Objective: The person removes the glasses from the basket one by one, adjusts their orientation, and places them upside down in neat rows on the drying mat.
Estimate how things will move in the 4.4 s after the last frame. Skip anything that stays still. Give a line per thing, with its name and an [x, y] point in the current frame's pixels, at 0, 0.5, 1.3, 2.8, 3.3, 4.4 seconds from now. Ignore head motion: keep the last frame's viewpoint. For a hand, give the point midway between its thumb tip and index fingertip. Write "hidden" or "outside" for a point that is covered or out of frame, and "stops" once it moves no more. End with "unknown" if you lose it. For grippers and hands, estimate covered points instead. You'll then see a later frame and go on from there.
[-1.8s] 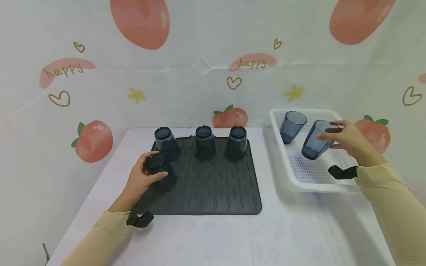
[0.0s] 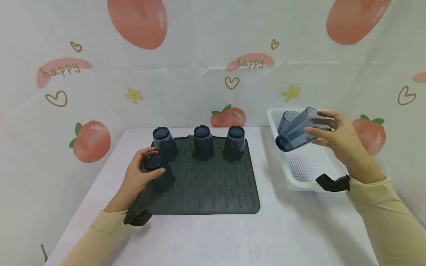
blue translucent drinking glass: [299, 130] [287, 135] [270, 146] [242, 161] [238, 162] [228, 168]
left hand: [155, 160] [156, 153] [182, 157] [218, 173] [224, 172] [213, 167]
right hand: [313, 121] [301, 126] [281, 137] [254, 154] [251, 156] [242, 169]

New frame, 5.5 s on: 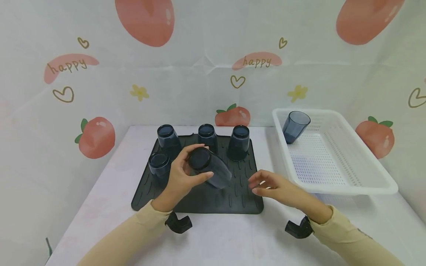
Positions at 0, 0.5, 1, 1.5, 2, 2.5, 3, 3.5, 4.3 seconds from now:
blue translucent drinking glass: [210, 168] [204, 168] [204, 172] [203, 173] stops
right hand: [250, 188] [250, 195] [250, 196] [250, 197] [249, 196] [248, 196] [249, 196] [254, 192] [270, 146]

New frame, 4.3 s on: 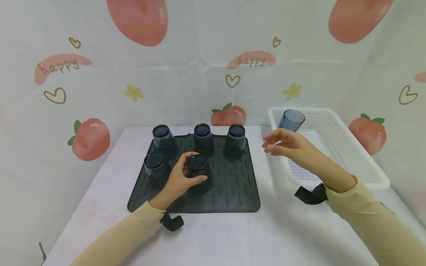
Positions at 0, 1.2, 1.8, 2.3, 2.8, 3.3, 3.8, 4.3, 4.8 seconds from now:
blue translucent drinking glass: [290, 122] [290, 122] [290, 122] [290, 122] [289, 125] [289, 125] [289, 126] [291, 127] [295, 135]
right hand: [266, 145] [293, 94] [298, 102] [298, 108] [295, 112] [294, 114] [293, 116] [293, 118] [298, 124]

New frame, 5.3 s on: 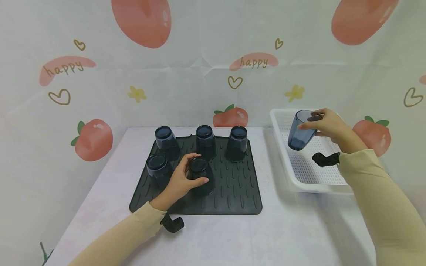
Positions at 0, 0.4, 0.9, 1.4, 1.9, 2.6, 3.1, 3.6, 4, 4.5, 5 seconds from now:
blue translucent drinking glass: [302, 130] [306, 127] [302, 123] [290, 130] [281, 138] [274, 145] [270, 151] [266, 156] [263, 160] [261, 162] [258, 163]
left hand: [201, 169] [201, 168] [201, 168] [201, 168] [201, 167] [197, 161] [197, 151] [215, 161] [227, 168] [235, 175] [239, 175]
right hand: [305, 118] [308, 113] [309, 110] [297, 119] [288, 127] [279, 135] [276, 141] [275, 148] [274, 153] [272, 155] [269, 157]

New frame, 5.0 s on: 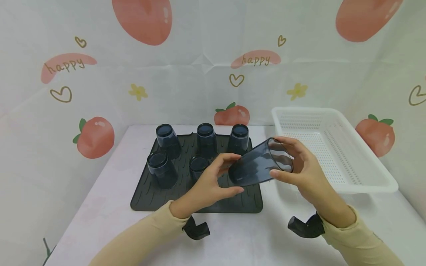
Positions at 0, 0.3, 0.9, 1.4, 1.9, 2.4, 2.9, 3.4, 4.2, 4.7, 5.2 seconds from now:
blue translucent drinking glass: [259, 163] [256, 164] [255, 164] [251, 168] [248, 170] [242, 172] [234, 175] [232, 173] [232, 172] [237, 175] [240, 175]
left hand: [240, 174] [241, 174] [242, 175] [238, 176] [227, 171] [226, 164] [229, 166] [230, 165] [233, 167] [240, 170] [243, 170]
right hand: [270, 156] [267, 158] [265, 157] [266, 163] [263, 173] [255, 181] [256, 176] [258, 182] [254, 206] [252, 211] [254, 210]

